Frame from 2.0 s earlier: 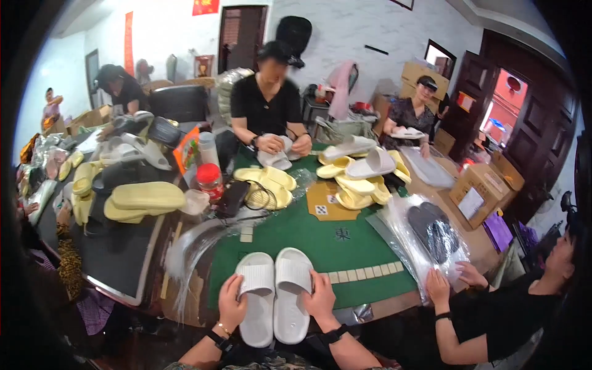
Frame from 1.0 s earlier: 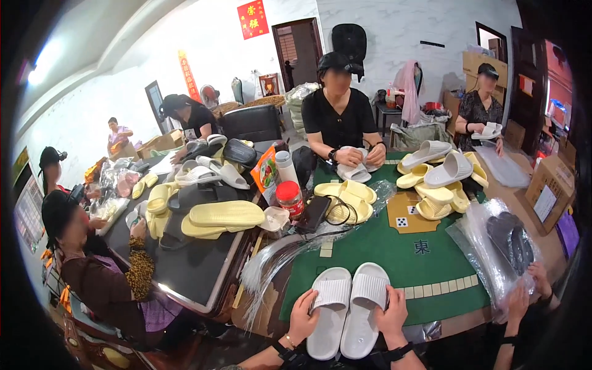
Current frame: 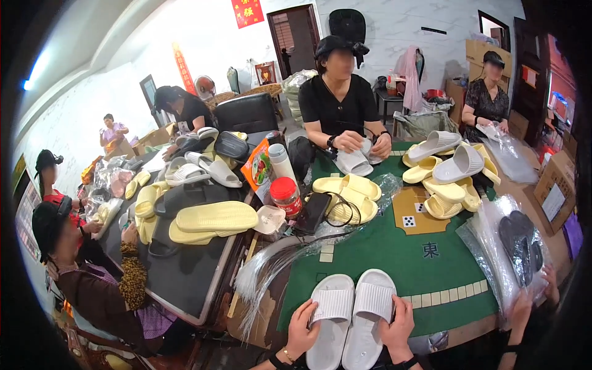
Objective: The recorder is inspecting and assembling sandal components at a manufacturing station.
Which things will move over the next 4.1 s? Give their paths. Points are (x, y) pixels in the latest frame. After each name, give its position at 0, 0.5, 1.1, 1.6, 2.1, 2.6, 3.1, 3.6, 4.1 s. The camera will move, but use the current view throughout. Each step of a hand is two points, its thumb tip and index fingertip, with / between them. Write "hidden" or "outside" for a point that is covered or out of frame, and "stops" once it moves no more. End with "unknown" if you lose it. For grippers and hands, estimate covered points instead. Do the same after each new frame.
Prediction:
right hand: (384, 320)/(395, 298) (384, 319)/(395, 296) (385, 316)/(397, 294) (387, 310)/(397, 291) (389, 307)/(398, 289) (388, 308)/(400, 289) (387, 314)/(399, 293) stops

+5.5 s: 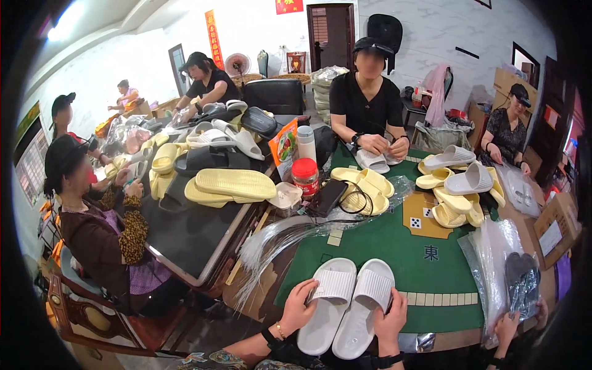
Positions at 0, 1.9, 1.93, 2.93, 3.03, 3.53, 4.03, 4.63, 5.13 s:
white ribbed slide sandal (left foot): (327, 306) (327, 306) (327, 307) (320, 308) (321, 307) (322, 300) (321, 300) (395, 274) (421, 279)
white ribbed slide sandal (right foot): (364, 309) (365, 308) (365, 309) (370, 309) (375, 305) (370, 302) (365, 295) (435, 266) (457, 281)
yellow ribbed slide sandal (left foot): (209, 196) (209, 196) (209, 196) (209, 196) (209, 196) (209, 196) (209, 196) (219, 197) (223, 198)
left hand: (315, 300)/(316, 283) (315, 301)/(316, 283) (315, 301)/(316, 284) (317, 300)/(315, 278) (316, 302)/(314, 277) (316, 294)/(319, 275) (291, 272)/(287, 252) (211, 193)/(212, 176) (206, 197)/(210, 178)
right hand: (380, 310)/(394, 290) (379, 310)/(394, 290) (379, 310)/(394, 291) (392, 304)/(400, 285) (398, 303)/(406, 282) (389, 298)/(399, 276) (354, 306)/(367, 305) (420, 267)/(432, 272) (428, 280)/(438, 284)

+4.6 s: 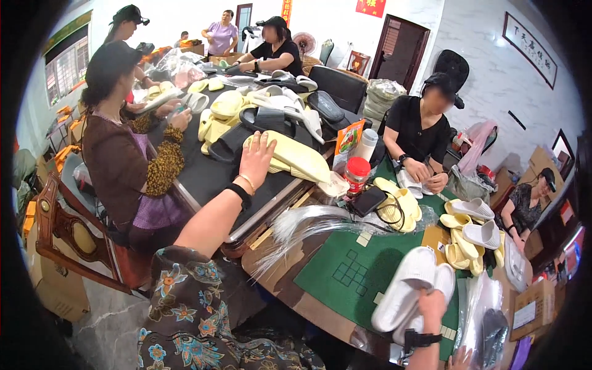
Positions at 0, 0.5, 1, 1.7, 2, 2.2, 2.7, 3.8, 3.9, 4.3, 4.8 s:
white ribbed slide sandal (left foot): (404, 288) (421, 300) stops
white ribbed slide sandal (right foot): (437, 292) (448, 312) (442, 317) stops
yellow ribbed slide sandal (right foot): (296, 154) (299, 158) (301, 155) (393, 279) (401, 286) (388, 306) (375, 298) (377, 297) (377, 297) (377, 296) (373, 292)
yellow ribbed slide sandal (left foot): (274, 162) (278, 165) (282, 162) (348, 262) (344, 257) (322, 281) (338, 290) stops
left hand: (265, 155)/(273, 140) (258, 157)/(271, 141) (265, 152)/(271, 142) (326, 232)/(331, 229) (315, 214)/(321, 215) (326, 234)/(332, 235) (338, 231)/(340, 232) (356, 249)/(359, 242) (352, 248)/(354, 240) (309, 245)/(307, 240) (316, 233)/(315, 232)
right hand: (422, 291)/(429, 298) (423, 304)/(428, 311) (371, 292)/(374, 297) (407, 285)/(403, 279) (431, 289)/(429, 284) (424, 283)/(422, 278) (387, 299)/(402, 285) (303, 312)/(304, 307) (303, 315)/(305, 307) (360, 313)/(376, 298) (341, 306)/(361, 294)

